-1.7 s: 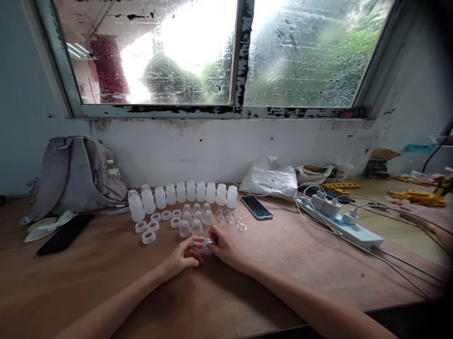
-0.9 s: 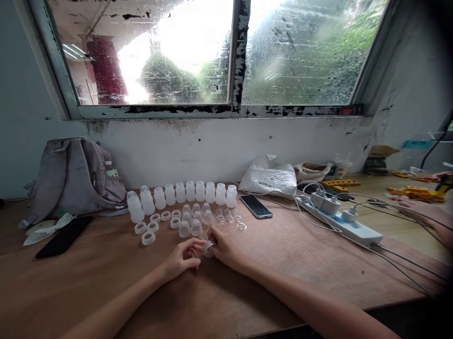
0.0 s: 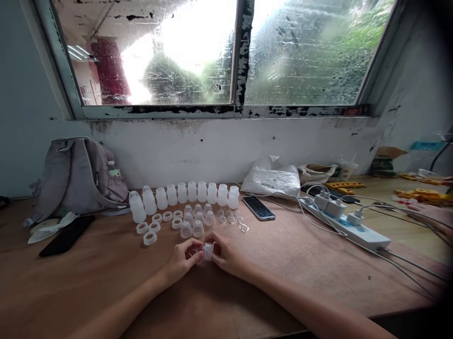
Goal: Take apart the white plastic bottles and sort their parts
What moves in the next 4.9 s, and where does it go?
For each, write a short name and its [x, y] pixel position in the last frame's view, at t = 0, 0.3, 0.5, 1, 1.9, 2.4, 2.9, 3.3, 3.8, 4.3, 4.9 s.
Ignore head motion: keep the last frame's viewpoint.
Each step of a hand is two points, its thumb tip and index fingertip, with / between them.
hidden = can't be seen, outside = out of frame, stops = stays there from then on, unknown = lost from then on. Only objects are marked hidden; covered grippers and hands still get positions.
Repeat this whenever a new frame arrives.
white plastic bottle: [162, 198] [162, 198] [162, 198] [162, 198] [170, 196] [197, 246] [198, 246] [196, 242] [195, 243] [195, 245] [195, 247]
white screw collar ring: [208, 251] [205, 247] [205, 246] [205, 246] [209, 240] [214, 232] [214, 226] [212, 228] [210, 232] stops
clear silicone nipple: [203, 251] [202, 247] [202, 247] [202, 247] [207, 239] [214, 230] [216, 224] [217, 225] [215, 229] stops
left hand: [204, 253]/[205, 248] [201, 248]/[202, 246] [201, 248]/[203, 247] [200, 249]/[202, 246] [167, 192]/[164, 192] [188, 241]/[192, 238] [202, 253]/[198, 231] [200, 249]/[200, 234] [200, 250]/[196, 238] [197, 242]/[197, 240] [195, 241]/[197, 243]
right hand: [209, 252]/[206, 245] [206, 254]/[203, 241] [204, 255]/[204, 243] [205, 255]/[203, 243] [209, 246]/[206, 234] [215, 231]/[218, 229] [217, 229]/[215, 222] [217, 232]/[214, 223] [213, 239]/[209, 226] [217, 231]/[211, 224] [217, 233]/[214, 228]

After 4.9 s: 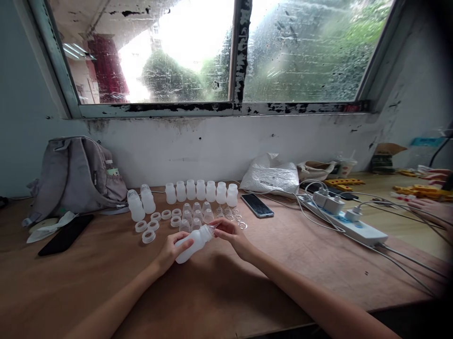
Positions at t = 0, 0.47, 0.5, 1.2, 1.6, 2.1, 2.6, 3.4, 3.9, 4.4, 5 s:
left hand: [194, 239]/[195, 241] [193, 240]/[195, 241] [193, 240]/[195, 241] [195, 243]/[196, 243] [195, 243]/[196, 244] [194, 241]/[196, 244] [199, 256]/[195, 237] [196, 255]/[196, 234] [195, 254]/[195, 236] [194, 250]/[193, 233] [191, 246]/[190, 231]
right hand: [215, 231]/[212, 226] [215, 227]/[215, 227] [215, 228]/[215, 227] [215, 226]/[219, 235] [214, 228]/[221, 239] [215, 228]/[217, 235] [209, 245]/[205, 234] [207, 245]/[206, 235] [205, 242]/[203, 233] [208, 238]/[207, 230] [213, 225]/[214, 225]

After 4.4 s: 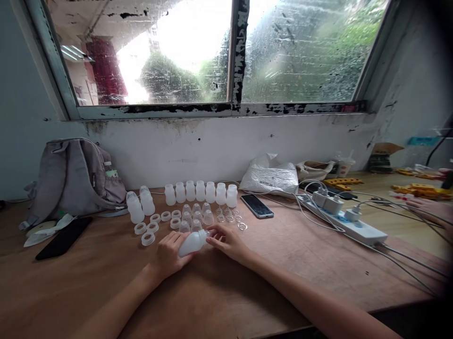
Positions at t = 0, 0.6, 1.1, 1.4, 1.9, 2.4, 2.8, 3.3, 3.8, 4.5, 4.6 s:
white plastic bottle: [192, 244] [189, 241] [191, 240] [193, 240] [197, 245] [196, 244] [197, 248] [200, 252] [200, 238] [197, 239] [197, 240]
white screw collar ring: [202, 236] [200, 235] [203, 234] [205, 235] [209, 239] [209, 239] [210, 242] [212, 243] [210, 227] [195, 226] [195, 227]
clear silicone nipple: [207, 234] [205, 231] [208, 231] [211, 232] [215, 236] [214, 236] [215, 239] [217, 240] [213, 222] [194, 219] [194, 220]
clear dome bottle cap: [208, 218] [208, 218] [213, 218] [222, 218] [219, 233] [216, 236] [216, 239] [218, 240] [213, 222] [194, 220] [194, 220]
left hand: [194, 252]/[193, 235] [191, 248]/[189, 233] [192, 247]/[192, 231] [195, 248]/[194, 232] [198, 253]/[198, 235] [197, 254]/[196, 236] [199, 258]/[199, 239] [203, 258]/[201, 241] [199, 247]/[200, 230] [191, 221]/[194, 211] [196, 221]/[196, 213]
right hand: [208, 240]/[207, 232] [213, 227]/[214, 226] [216, 216]/[211, 211] [229, 214]/[227, 217] [224, 222]/[220, 228] [218, 227]/[222, 238] [220, 228]/[222, 238] [219, 228]/[222, 238] [221, 226]/[215, 223] [218, 230]/[214, 229] [218, 230]/[215, 230]

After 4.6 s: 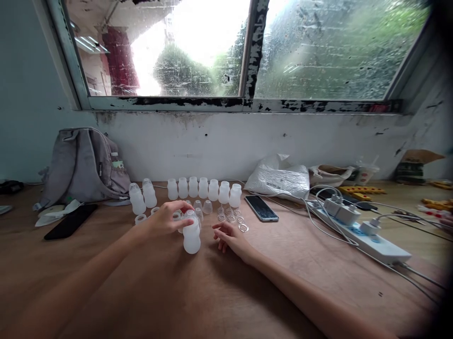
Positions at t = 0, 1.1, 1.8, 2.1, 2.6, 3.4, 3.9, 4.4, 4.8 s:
white plastic bottle: [192, 237] [160, 192] stops
white screw collar ring: [191, 224] [159, 183] stops
clear silicone nipple: [190, 217] [159, 178] stops
clear dome bottle cap: [190, 218] [159, 178] stops
white screw collar ring: [176, 218] [176, 218] [174, 217] [174, 218] [186, 235] [204, 253] [205, 256] [206, 253] [211, 249]
clear silicone nipple: [243, 227] [243, 227] [243, 227] [237, 219] [216, 230] [204, 247] [202, 253] [201, 251] [205, 248]
left hand: [192, 218]/[194, 210] [165, 179]/[157, 177] [176, 213]/[177, 211] [176, 222]/[176, 219] [187, 242]/[184, 237] [204, 267]/[208, 250] [203, 249]/[205, 246] [201, 241]/[203, 244] [202, 244]/[209, 241]
right hand: [216, 230]/[213, 229] [213, 235]/[214, 239] [219, 229]/[218, 232] [235, 214]/[235, 211] [219, 232]/[218, 231] [213, 243]/[207, 236] [213, 243]/[208, 238] [207, 253]/[203, 241] [212, 247]/[212, 245]

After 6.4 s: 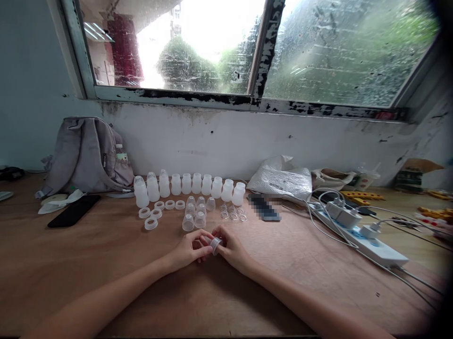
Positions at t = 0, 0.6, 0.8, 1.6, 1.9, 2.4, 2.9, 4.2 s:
white plastic bottle: [176, 185] [176, 185] [176, 185] [176, 185] [176, 185] [176, 185] [177, 184] [199, 232]
white screw collar ring: [216, 246] [212, 243] [212, 243] [204, 240] [204, 240] [208, 232] [207, 236] [215, 228]
clear silicone nipple: [212, 245] [210, 242] [211, 242] [208, 240] [209, 240] [214, 233] [214, 236] [221, 227]
left hand: [213, 249]/[214, 240] [206, 235]/[209, 235] [209, 239]/[208, 233] [207, 240]/[206, 234] [206, 235]/[205, 237] [189, 207]/[189, 203] [179, 182]/[177, 180] [194, 240]/[199, 218]
right hand: [213, 243]/[213, 240] [213, 242]/[210, 235] [213, 242]/[211, 238] [212, 238]/[208, 235] [213, 239]/[212, 242] [219, 228]/[219, 238] [218, 231]/[217, 239] [225, 226]/[223, 225]

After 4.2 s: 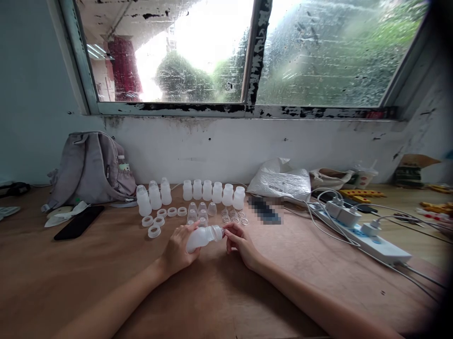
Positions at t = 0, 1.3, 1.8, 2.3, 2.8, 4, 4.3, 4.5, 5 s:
white plastic bottle: [201, 237] [201, 244] [202, 250] [206, 256] [201, 253] [192, 238] [195, 241] [196, 246] [200, 249]
white screw collar ring: [217, 233] [215, 238] [218, 248] [221, 256] [217, 252] [207, 232] [209, 236] [212, 241] [214, 243]
clear silicone nipple: [223, 232] [222, 238] [224, 248] [227, 256] [224, 250] [212, 229] [216, 234] [217, 238] [220, 241]
clear dome bottle cap: [202, 223] [202, 223] [202, 223] [202, 223] [202, 223] [221, 226] [215, 234] [217, 238] [219, 241]
left hand: [197, 246]/[201, 224] [202, 252]/[206, 230] [205, 258]/[208, 239] [204, 266]/[213, 247] [200, 264]/[209, 243] [196, 242]/[197, 229] [199, 246]/[201, 234] [201, 250]/[204, 235] [208, 253]/[210, 241]
right hand: [226, 230]/[225, 230] [224, 235]/[227, 244] [219, 259]/[217, 240] [218, 263]/[224, 258] [218, 236]/[217, 248] [228, 219]/[226, 223] [220, 229]/[216, 231] [221, 230]/[218, 235] [224, 227]/[222, 238]

